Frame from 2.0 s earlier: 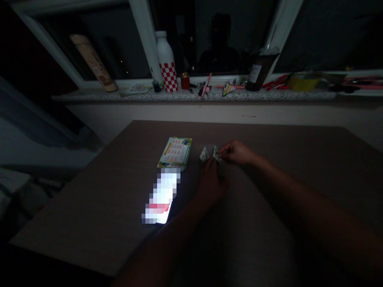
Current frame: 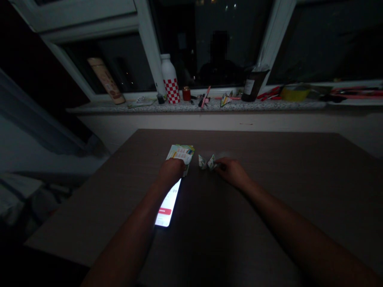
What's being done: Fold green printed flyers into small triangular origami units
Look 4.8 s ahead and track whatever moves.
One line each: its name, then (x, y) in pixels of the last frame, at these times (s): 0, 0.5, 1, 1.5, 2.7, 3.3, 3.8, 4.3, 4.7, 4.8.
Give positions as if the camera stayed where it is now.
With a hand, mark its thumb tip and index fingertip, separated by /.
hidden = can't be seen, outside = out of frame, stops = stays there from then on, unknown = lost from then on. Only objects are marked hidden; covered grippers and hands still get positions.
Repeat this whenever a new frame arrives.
green printed flyer: (182, 156) (183, 156) (238, 168) (257, 186) (248, 196) stops
left hand: (184, 166)/(182, 170) (183, 162)/(180, 164) (232, 173)/(232, 173) (245, 177)/(237, 171) (240, 189)/(235, 186) (238, 189)/(227, 186) stops
right hand: (217, 169)/(213, 164) (221, 171)/(217, 164) (236, 184)/(241, 156) (254, 181)/(252, 177) (248, 192)/(247, 183) stops

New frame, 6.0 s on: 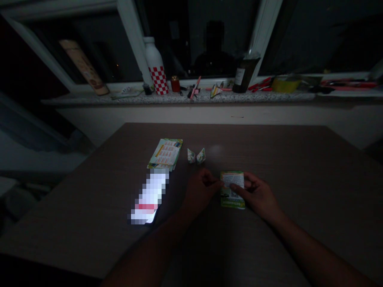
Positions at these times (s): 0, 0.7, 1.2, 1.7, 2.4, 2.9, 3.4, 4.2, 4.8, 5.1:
green printed flyer: (232, 190) (233, 190) (233, 190) (233, 190) (231, 189) (225, 189) (219, 191) stops
left hand: (223, 183)/(213, 182) (223, 183)/(212, 183) (223, 183)/(213, 183) (223, 183)/(213, 183) (221, 182)/(212, 182) (215, 181)/(209, 180) (209, 183)/(206, 182) stops
right hand: (232, 185)/(232, 178) (231, 185)/(232, 178) (231, 185)/(232, 178) (231, 186)/(232, 179) (232, 187)/(234, 175) (232, 186)/(235, 177) (235, 184)/(237, 176) (231, 193)/(228, 187) (233, 205)/(228, 181) (233, 205)/(228, 175)

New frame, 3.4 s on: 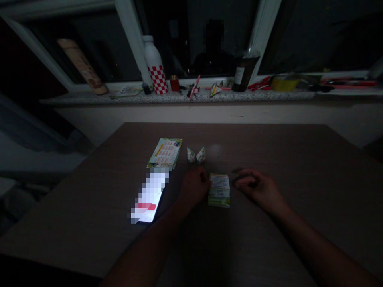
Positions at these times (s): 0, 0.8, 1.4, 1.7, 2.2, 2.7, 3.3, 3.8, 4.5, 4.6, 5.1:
green printed flyer: (219, 190) (220, 190) (220, 189) (220, 189) (225, 173) (228, 178) (227, 183) (227, 182) (227, 180) (228, 182) (230, 186)
left hand: (209, 182)/(206, 181) (209, 182)/(207, 181) (208, 182)/(206, 181) (208, 182)/(206, 181) (214, 171)/(205, 166) (225, 184)/(226, 177) (223, 188)/(226, 188) (227, 192)/(229, 192) (217, 183)/(218, 184) (217, 183)/(218, 184) (225, 192)/(228, 190)
right hand: (235, 183)/(237, 175) (231, 192)/(229, 186) (233, 203)/(228, 180) (233, 204)/(228, 174) (236, 181)/(235, 179) (239, 184)/(236, 182) (232, 191)/(228, 187) (233, 193)/(231, 192) (248, 182)/(249, 185) (247, 184)/(247, 184) (234, 192)/(233, 192)

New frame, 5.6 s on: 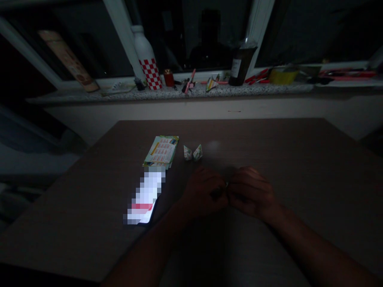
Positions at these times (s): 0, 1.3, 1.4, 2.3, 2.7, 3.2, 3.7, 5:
green printed flyer: (227, 185) (225, 181) (224, 178) (224, 177) (226, 179) (229, 188) (225, 195) (229, 191)
left hand: (224, 193)/(224, 191) (220, 182)/(219, 183) (217, 178)/(216, 180) (216, 179)/(216, 181) (223, 188)/(222, 189) (238, 206)/(232, 198) (233, 197)/(222, 191) (225, 187)/(224, 186)
right hand: (229, 193)/(228, 193) (238, 180)/(239, 174) (237, 179)/(238, 170) (239, 180)/(240, 166) (230, 191)/(230, 170) (227, 201)/(225, 175) (227, 196)/(225, 178) (232, 192)/(232, 173)

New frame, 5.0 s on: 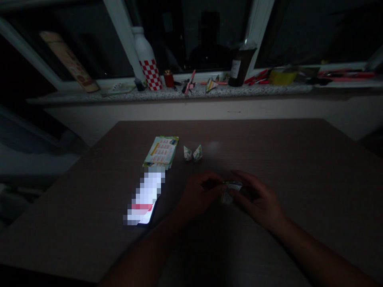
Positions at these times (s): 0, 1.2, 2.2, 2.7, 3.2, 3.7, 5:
green printed flyer: (229, 191) (227, 189) (227, 189) (227, 189) (226, 188) (224, 185) (221, 182)
left hand: (225, 187)/(224, 186) (224, 185)/(223, 187) (221, 185)/(221, 186) (221, 183)/(220, 185) (221, 180)/(219, 181) (219, 178)/(218, 178) (215, 175)/(214, 176)
right hand: (232, 192)/(232, 173) (236, 188)/(233, 187) (238, 187)/(235, 186) (237, 187)/(236, 185) (237, 186)/(236, 186) (235, 185)/(233, 186) (230, 186)/(228, 187)

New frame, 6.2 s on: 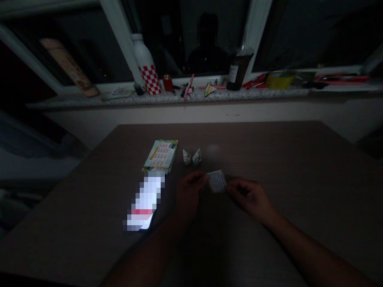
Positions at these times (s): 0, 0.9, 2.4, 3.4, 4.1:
green printed flyer: (217, 181) (216, 181) (227, 198) (227, 204) (226, 192)
left hand: (208, 176)/(207, 176) (207, 177)/(205, 177) (225, 200)/(227, 199) (225, 209)/(226, 211) (211, 194)/(212, 194)
right hand: (226, 187)/(225, 191) (228, 187)/(226, 190) (232, 203)/(229, 202) (231, 207)/(231, 210) (246, 192)/(246, 193)

